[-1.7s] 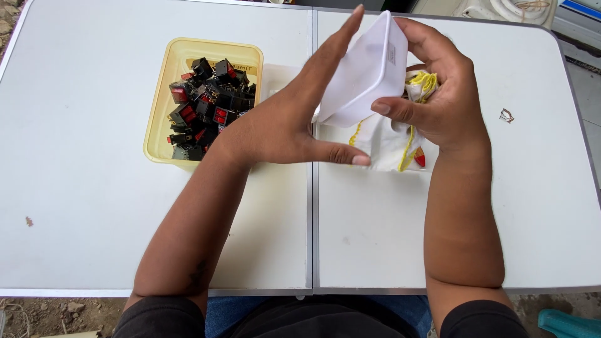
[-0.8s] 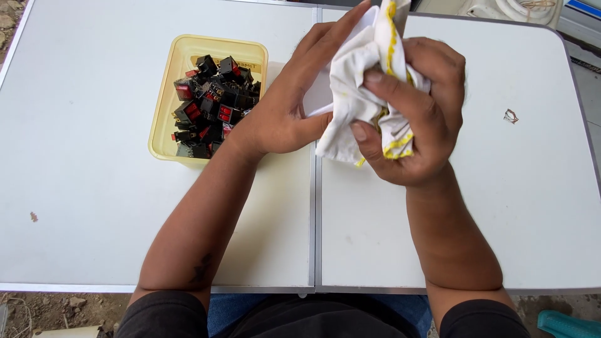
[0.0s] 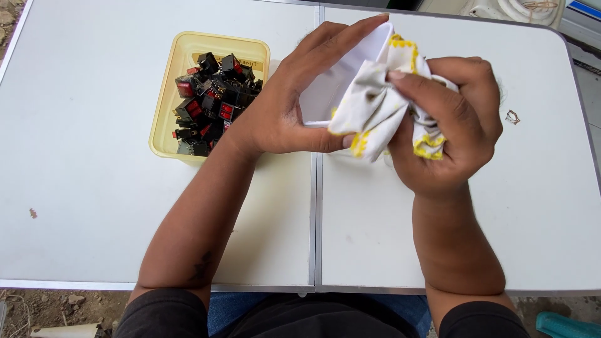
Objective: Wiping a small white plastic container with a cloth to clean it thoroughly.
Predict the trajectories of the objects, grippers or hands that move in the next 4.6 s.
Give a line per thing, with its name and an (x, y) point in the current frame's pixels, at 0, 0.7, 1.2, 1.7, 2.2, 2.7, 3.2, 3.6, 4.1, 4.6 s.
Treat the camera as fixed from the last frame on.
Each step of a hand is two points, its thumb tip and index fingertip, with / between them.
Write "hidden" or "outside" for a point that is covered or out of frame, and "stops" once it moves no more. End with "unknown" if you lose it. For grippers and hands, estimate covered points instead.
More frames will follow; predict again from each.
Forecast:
small white plastic container: (338, 77) (340, 72) (343, 75) (347, 84) (349, 76) (345, 83) (349, 72) (349, 77) (352, 75) (352, 82)
white cloth with yellow trim: (387, 103) (406, 82) (383, 131) (418, 71) (391, 145) (423, 81) (398, 138) (420, 92) (400, 138) (426, 89)
left hand: (361, 136)/(377, 19) (353, 128)/(368, 11) (346, 128)/(369, 18) (360, 140)/(377, 23) (356, 126)/(372, 20) (360, 135)/(371, 21) (361, 134)/(376, 20) (364, 129)/(375, 19) (365, 137)/(380, 24) (365, 134)/(380, 24)
right hand: (401, 110)/(401, 75) (405, 78)/(411, 61) (382, 114)/(380, 102) (406, 64)/(406, 54) (379, 128)/(381, 113) (404, 80)/(409, 65) (390, 130)/(393, 113) (399, 92)/(404, 80) (388, 121)/(392, 109) (402, 86)/(412, 74)

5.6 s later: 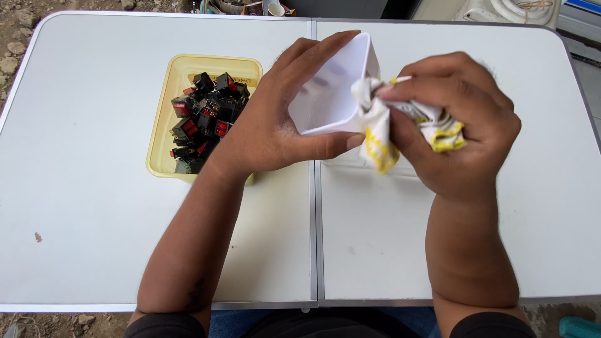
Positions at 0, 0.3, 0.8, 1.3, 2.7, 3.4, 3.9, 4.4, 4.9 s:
white cloth with yellow trim: (402, 116) (396, 145) (420, 95) (393, 168) (379, 173) (391, 151) (414, 88) (401, 118) (393, 129)
left hand: (356, 139)/(354, 36) (357, 148)/(361, 40) (359, 156)/(359, 35) (352, 152)/(361, 38) (361, 141)/(354, 33) (362, 141)/(353, 33) (367, 147)/(359, 38) (365, 137)/(352, 32) (356, 142)/(355, 37)
right hand: (380, 110)/(382, 97) (379, 130)/(380, 114) (399, 80)/(400, 70) (372, 150)/(379, 133) (354, 160)/(359, 145) (377, 128)/(381, 114) (398, 72)/(400, 67) (385, 88)/(391, 82) (379, 107)/(385, 96)

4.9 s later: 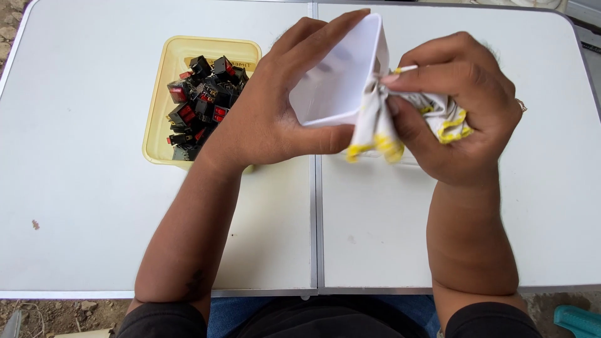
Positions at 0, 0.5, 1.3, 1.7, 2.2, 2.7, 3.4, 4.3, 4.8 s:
small white plastic container: (340, 73) (344, 82) (349, 79) (343, 75) (347, 76) (347, 82) (352, 84) (386, 127) (359, 78)
white cloth with yellow trim: (402, 113) (423, 84) (425, 110) (410, 145) (413, 133) (430, 113) (431, 110) (466, 62) (449, 107)
left hand: (363, 126)/(364, 12) (367, 140)/(366, 18) (376, 140)/(369, 17) (377, 138)/(364, 13) (376, 137)/(366, 14) (369, 143)/(364, 14) (371, 150)/(366, 15) (387, 188)/(415, 64) (390, 138)/(360, 12)
right hand: (388, 89)/(394, 78) (403, 63)/(405, 58) (397, 94)/(407, 84) (389, 121)/(404, 110) (388, 111)/(401, 104) (398, 90)/(411, 87) (406, 79)/(415, 80) (449, 25)/(457, 34) (409, 82)/(419, 64)

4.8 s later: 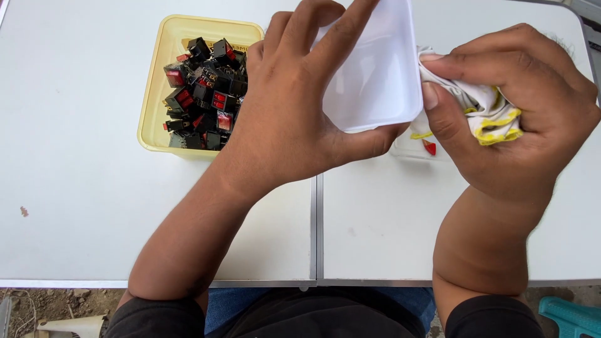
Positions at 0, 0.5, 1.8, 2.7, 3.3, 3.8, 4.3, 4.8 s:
small white plastic container: (372, 68) (350, 53) (381, 95) (357, 66) (335, 129) (327, 123) (344, 156) (347, 95)
white cloth with yellow trim: (466, 101) (460, 137) (480, 61) (424, 142) (421, 120) (409, 98) (449, 52) (411, 80)
left hand: (400, 132)/outside (387, 107)/outside (404, 165)/(405, 27) (371, 127)/(371, 5) (367, 172)/(391, 98) (358, 157)/(390, 102) (348, 174)/(381, 126) (380, 115)/(385, 57)
right hand: (425, 74)/(436, 55) (433, 147)/(449, 130) (465, 25)/(475, 25) (406, 140)/(412, 120) (394, 109)/(395, 114) (390, 89)/(391, 84) (437, 39)/(452, 23) (402, 70)/(404, 48)

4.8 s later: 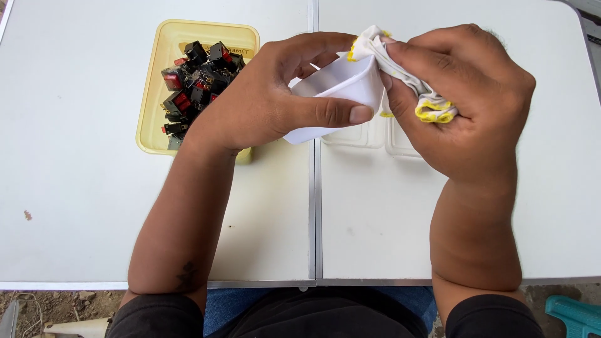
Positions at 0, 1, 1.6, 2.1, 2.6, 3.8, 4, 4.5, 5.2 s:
small white plastic container: (338, 94) (337, 68) (339, 62) (344, 62) (332, 62) (343, 45) (337, 59) (335, 51) (336, 49)
white cloth with yellow trim: (402, 77) (412, 75) (405, 93) (419, 57) (389, 83) (358, 95) (396, 65) (367, 84) (372, 77)
left hand: (369, 113)/(375, 55) (362, 77)/(370, 16) (357, 93)/(363, 14) (356, 91)/(352, 47) (343, 94)/(350, 23) (337, 98)/outside (347, 100)/outside (336, 107)/(356, 9) (328, 104)/outside
right hand: (393, 67)/(393, 45) (412, 72)/(397, 37) (411, 97)/(391, 68) (417, 57)/(409, 16) (402, 88)/(384, 58) (403, 99)/(364, 74) (406, 74)/(393, 24) (405, 82)/(368, 67) (399, 78)/(367, 67)

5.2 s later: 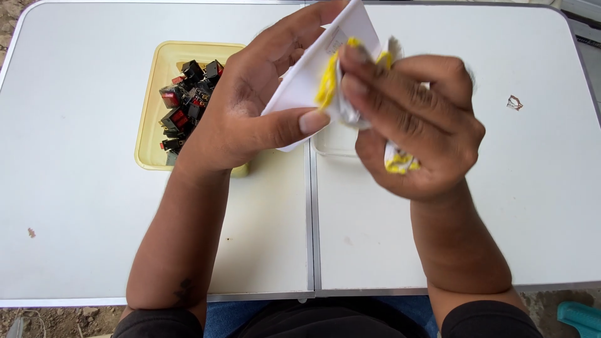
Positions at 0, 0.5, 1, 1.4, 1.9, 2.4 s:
small white plastic container: (317, 68) (277, 51) (240, 52) (245, 56) (245, 53) (248, 73)
white cloth with yellow trim: (355, 92) (313, 91) (292, 117) (303, 98) (283, 127) (335, 73)
left hand: (309, 120)/(339, 9) (235, 19)/(300, 3) (155, 12)/(208, 4) (160, 32)/(230, 0) (165, 32)/outside (167, 57)/(188, 29)
right hand: (382, 92)/(348, 83) (337, 110)/(310, 95) (307, 126)/(282, 118) (307, 115)/(284, 106) (299, 131)/(283, 119) (351, 93)/(324, 66)

